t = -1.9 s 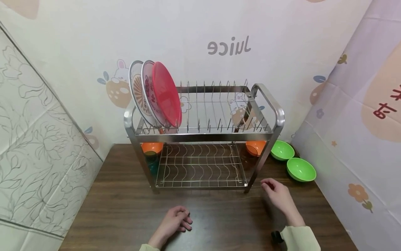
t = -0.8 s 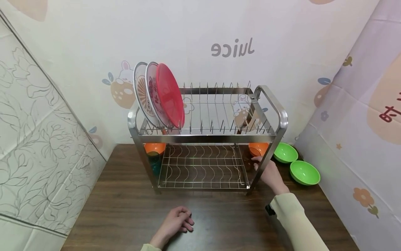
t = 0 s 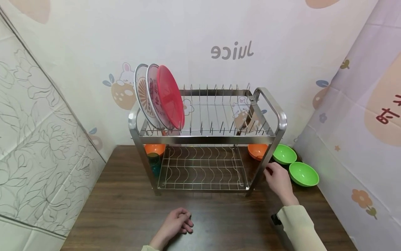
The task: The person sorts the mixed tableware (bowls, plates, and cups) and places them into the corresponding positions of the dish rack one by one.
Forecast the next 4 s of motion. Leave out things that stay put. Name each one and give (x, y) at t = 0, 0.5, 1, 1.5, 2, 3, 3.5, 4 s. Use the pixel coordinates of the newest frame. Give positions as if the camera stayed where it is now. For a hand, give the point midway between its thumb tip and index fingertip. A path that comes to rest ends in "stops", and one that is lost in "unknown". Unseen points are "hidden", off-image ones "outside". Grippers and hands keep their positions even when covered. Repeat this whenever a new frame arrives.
translucent brown cup: (266, 174) (272, 191) (260, 207) (242, 216) (228, 222) (217, 219) (213, 210) (204, 182)
left hand: (196, 217) (196, 217) (197, 217) (198, 212) (217, 219) (224, 221) (219, 206) (210, 177)
right hand: (271, 169) (281, 179) (272, 196) (260, 206) (246, 212) (224, 225) stops

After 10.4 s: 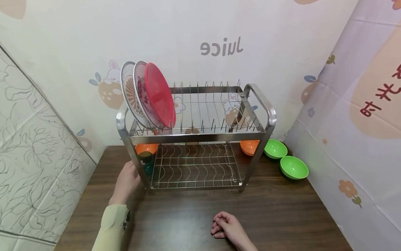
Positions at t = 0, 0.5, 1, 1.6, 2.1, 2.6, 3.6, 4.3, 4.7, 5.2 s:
translucent teal cup: (147, 162) (141, 166) (130, 173) (127, 193) (141, 208) (161, 213) (202, 212) (210, 213) (214, 209) (219, 202)
left hand: (147, 167) (142, 173) (137, 176) (133, 190) (145, 204) (162, 209) (199, 213) (206, 217) (206, 219) (192, 214)
right hand: (220, 221) (220, 222) (220, 222) (220, 222) (220, 221) (219, 221) (223, 211) (226, 208) (231, 205) (236, 200)

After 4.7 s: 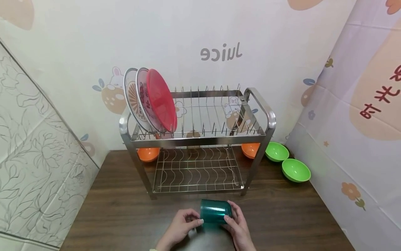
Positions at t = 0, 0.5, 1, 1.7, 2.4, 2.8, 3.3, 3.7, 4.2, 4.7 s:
translucent teal cup: (216, 213) (221, 205) (217, 190) (212, 162) (216, 141) stops
left hand: (208, 223) (194, 217) (191, 216) stops
right hand: (232, 208) (237, 203) (230, 187) (219, 159) (223, 138) (224, 136) (225, 134) (224, 134) (224, 135) (222, 131)

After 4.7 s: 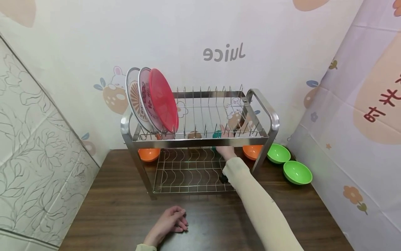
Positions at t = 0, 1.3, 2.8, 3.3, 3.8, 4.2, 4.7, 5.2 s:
green plastic bowl: (298, 173) (298, 173) (298, 173) (298, 173) (297, 173) (294, 174) (291, 177) (283, 188)
right hand: (223, 132) (209, 150) (263, 188) (286, 178) (293, 179) (294, 182) (294, 184) (293, 185)

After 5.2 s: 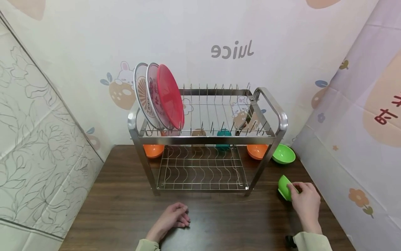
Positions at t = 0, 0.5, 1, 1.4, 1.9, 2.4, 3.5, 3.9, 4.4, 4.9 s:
green plastic bowl: (288, 188) (284, 195) (271, 207) (251, 211) (225, 215) (218, 216) (209, 211) (194, 195) (181, 177) (176, 169)
left hand: (193, 211) (193, 210) (195, 211) (202, 212) (213, 212) (217, 213) (209, 209) (195, 194) (182, 177) (178, 169)
right hand: (298, 186) (300, 190) (287, 196) (266, 200) (243, 204) (238, 205) (231, 206) (234, 210) stops

